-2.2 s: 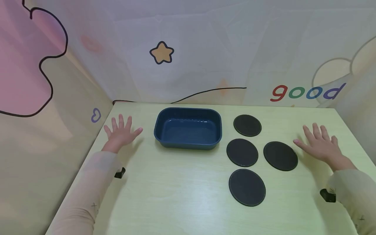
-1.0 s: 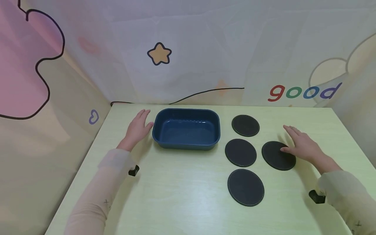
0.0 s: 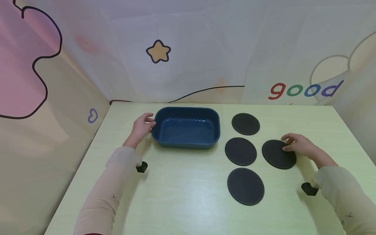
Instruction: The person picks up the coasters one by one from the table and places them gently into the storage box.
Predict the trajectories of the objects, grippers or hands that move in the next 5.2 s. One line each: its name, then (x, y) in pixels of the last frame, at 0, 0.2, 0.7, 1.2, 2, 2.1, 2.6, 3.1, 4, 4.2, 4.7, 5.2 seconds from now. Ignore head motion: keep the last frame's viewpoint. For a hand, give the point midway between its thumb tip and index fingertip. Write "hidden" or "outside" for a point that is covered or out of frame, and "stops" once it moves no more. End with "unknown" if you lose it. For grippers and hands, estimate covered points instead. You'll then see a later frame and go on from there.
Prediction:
round black coaster: (279, 154) (279, 154) (279, 154) (279, 153) (279, 154) (279, 155) (270, 143) (256, 135) (223, 126) (216, 124) (201, 123) (191, 121)
right hand: (276, 142) (277, 143) (278, 144) (279, 142) (281, 140) (281, 139) (275, 132) (263, 125) (233, 118) (228, 118) (214, 117) (204, 117)

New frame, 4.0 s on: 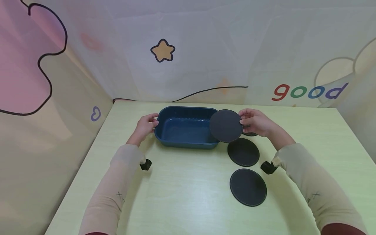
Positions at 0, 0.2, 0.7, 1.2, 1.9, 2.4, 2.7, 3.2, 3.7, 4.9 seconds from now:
round black coaster: (226, 126) (220, 125) (205, 123) (194, 120) (192, 127) (191, 130) stops
right hand: (237, 119) (231, 118) (217, 117) (207, 117) (203, 121) (205, 120) (204, 121) (213, 124) (228, 129) (246, 137)

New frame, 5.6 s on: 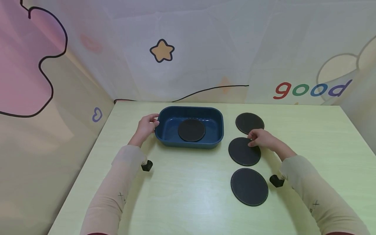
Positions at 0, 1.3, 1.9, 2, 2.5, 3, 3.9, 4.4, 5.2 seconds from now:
round black coaster: (244, 151) (245, 151) (247, 151) (247, 150) (241, 136) (226, 129) (200, 123) (193, 124) (192, 127)
right hand: (246, 140) (249, 138) (253, 137) (253, 136) (251, 126) (236, 120) (214, 117) (207, 118) (204, 121)

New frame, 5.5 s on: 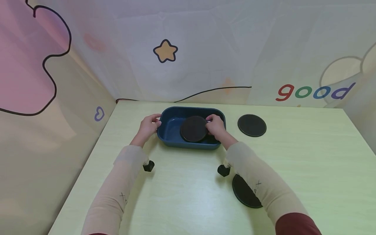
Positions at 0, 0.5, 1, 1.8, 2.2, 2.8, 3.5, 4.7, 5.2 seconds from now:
round black coaster: (247, 192) (247, 192) (247, 192) (247, 192) (247, 192) (247, 192) (253, 189) (254, 189) (257, 187)
right hand: (207, 122) (208, 121) (207, 122) (220, 134) (228, 144) (235, 159) (241, 169) (246, 169) (252, 165)

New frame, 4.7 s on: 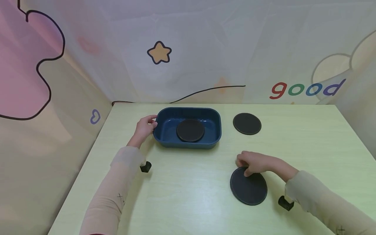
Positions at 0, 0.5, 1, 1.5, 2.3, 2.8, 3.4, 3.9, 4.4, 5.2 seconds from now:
round black coaster: (248, 185) (251, 183) (251, 181) (235, 167) (213, 142) (201, 133) (191, 126) stops
right hand: (242, 167) (247, 163) (248, 160) (238, 149) (224, 131) (213, 124) (205, 120) stops

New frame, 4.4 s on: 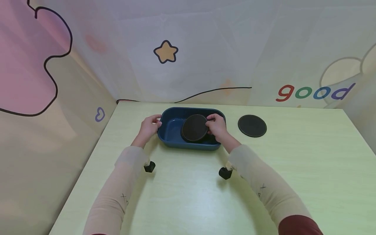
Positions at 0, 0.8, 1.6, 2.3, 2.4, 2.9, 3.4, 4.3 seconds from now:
round black coaster: (252, 126) (252, 126) (252, 126) (252, 126) (252, 126) (252, 126) (252, 126) (246, 135)
right hand: (207, 121) (207, 123) (217, 116) (237, 117) (239, 117) (246, 119) (250, 121) (249, 130)

